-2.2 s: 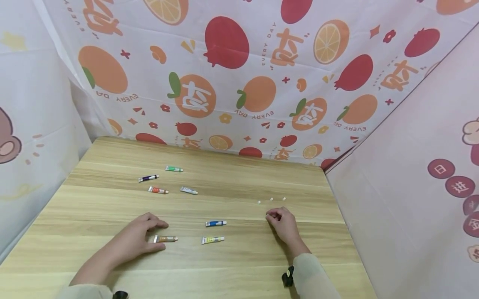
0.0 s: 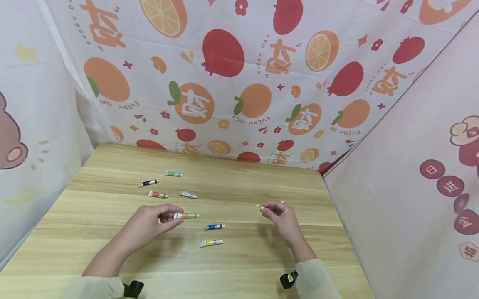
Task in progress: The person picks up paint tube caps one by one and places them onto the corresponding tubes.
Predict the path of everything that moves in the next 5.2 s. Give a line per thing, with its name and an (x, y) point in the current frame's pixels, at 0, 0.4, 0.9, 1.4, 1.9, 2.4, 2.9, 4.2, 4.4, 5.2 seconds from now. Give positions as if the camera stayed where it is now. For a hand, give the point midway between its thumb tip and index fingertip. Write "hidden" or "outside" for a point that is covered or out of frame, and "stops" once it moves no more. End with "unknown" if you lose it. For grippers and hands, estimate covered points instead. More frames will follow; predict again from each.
ochre paint tube: (186, 216) (196, 215) (209, 216) (220, 217) stops
small white cap: (262, 208) (256, 208) (249, 211) (240, 217) stops
left hand: (169, 220) (179, 218) (192, 219) (203, 221) (207, 222) stops
right hand: (249, 210) (243, 209) (236, 212) (227, 218) (223, 220) stops

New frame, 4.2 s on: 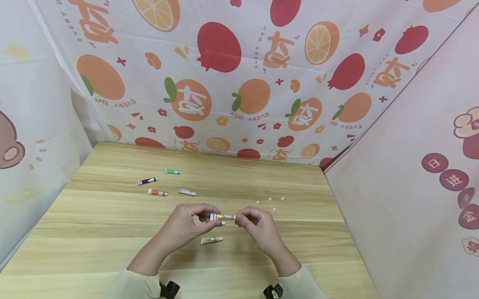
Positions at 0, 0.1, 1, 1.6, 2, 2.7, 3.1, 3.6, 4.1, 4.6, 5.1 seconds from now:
ochre paint tube: (222, 218) (223, 218) (222, 218) (223, 220) (222, 220) (208, 203) (208, 207) (210, 212) stops
small white cap: (235, 218) (236, 218) (237, 217) (235, 220) (234, 219) (219, 202) (218, 207) (219, 211) (217, 213) stops
left hand: (206, 222) (207, 222) (206, 222) (208, 224) (206, 223) (193, 207) (194, 211) (196, 215) (193, 217) (162, 196) (133, 182)
right hand: (222, 219) (223, 220) (223, 219) (221, 221) (221, 220) (269, 199) (277, 199) (271, 200) (269, 201) (273, 199) (274, 198)

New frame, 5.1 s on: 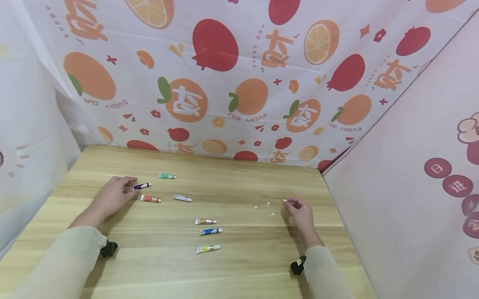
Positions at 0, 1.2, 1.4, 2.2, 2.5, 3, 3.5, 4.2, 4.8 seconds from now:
purple paint tube: (141, 186) (138, 184) (139, 184) (155, 187) (165, 187) (191, 204) (213, 223) (221, 225) (223, 229)
small white cap: (285, 201) (264, 205) (260, 208) (260, 208) (259, 208) (254, 211) (248, 214) (237, 224) (238, 229)
left hand: (125, 186) (126, 187) (127, 187) (142, 189) (153, 191) (179, 209) (200, 228) (209, 229) (211, 233)
right hand: (272, 202) (250, 206) (247, 209) (245, 209) (244, 209) (240, 213) (235, 217) (224, 228) (224, 231)

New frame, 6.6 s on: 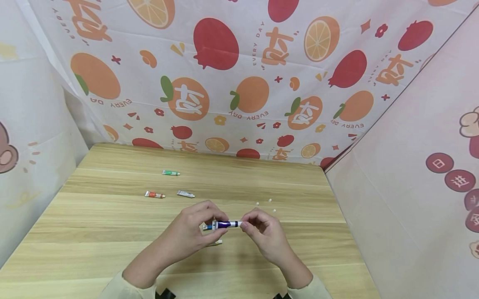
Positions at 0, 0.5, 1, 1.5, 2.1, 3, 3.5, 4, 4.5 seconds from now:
purple paint tube: (225, 224) (224, 225) (223, 223) (224, 225) (223, 226) (212, 241) (204, 253) (204, 254) (204, 257)
small white cap: (240, 223) (239, 225) (239, 223) (240, 224) (239, 226) (223, 239) (216, 252) stops
left hand: (214, 229) (212, 230) (212, 229) (212, 231) (212, 230) (198, 245) (193, 257) (192, 261) (186, 254)
right hand: (228, 226) (227, 225) (225, 227) (225, 228) (223, 229) (258, 204) (269, 203) (262, 210) (261, 212)

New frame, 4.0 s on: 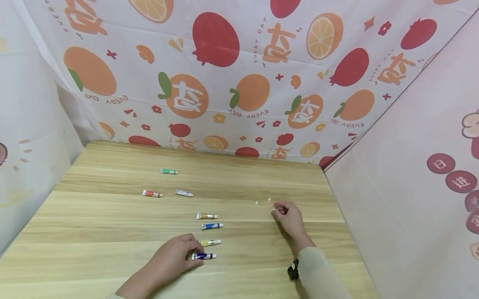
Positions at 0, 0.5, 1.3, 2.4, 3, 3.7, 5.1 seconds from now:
red-orange paint tube: (153, 194) (153, 194) (153, 194) (152, 195) (157, 191) (193, 207) (226, 233)
small white cap: (273, 210) (273, 210) (274, 203) (267, 229) (269, 229) (258, 228) (242, 235)
left hand: (191, 262) (185, 255) (142, 197) (140, 196) (147, 192) (181, 208) (214, 234)
right hand: (261, 210) (260, 212) (261, 203) (252, 225) (254, 225) (244, 226) (228, 231)

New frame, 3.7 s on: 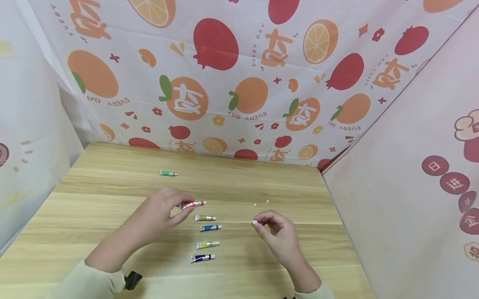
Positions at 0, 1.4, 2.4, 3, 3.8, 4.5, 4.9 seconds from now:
red-orange paint tube: (192, 204) (224, 229) stops
small white cap: (254, 222) (239, 227) stops
left hand: (180, 208) (212, 233) stops
right hand: (242, 225) (226, 230) (232, 222) (228, 232) (226, 228) stops

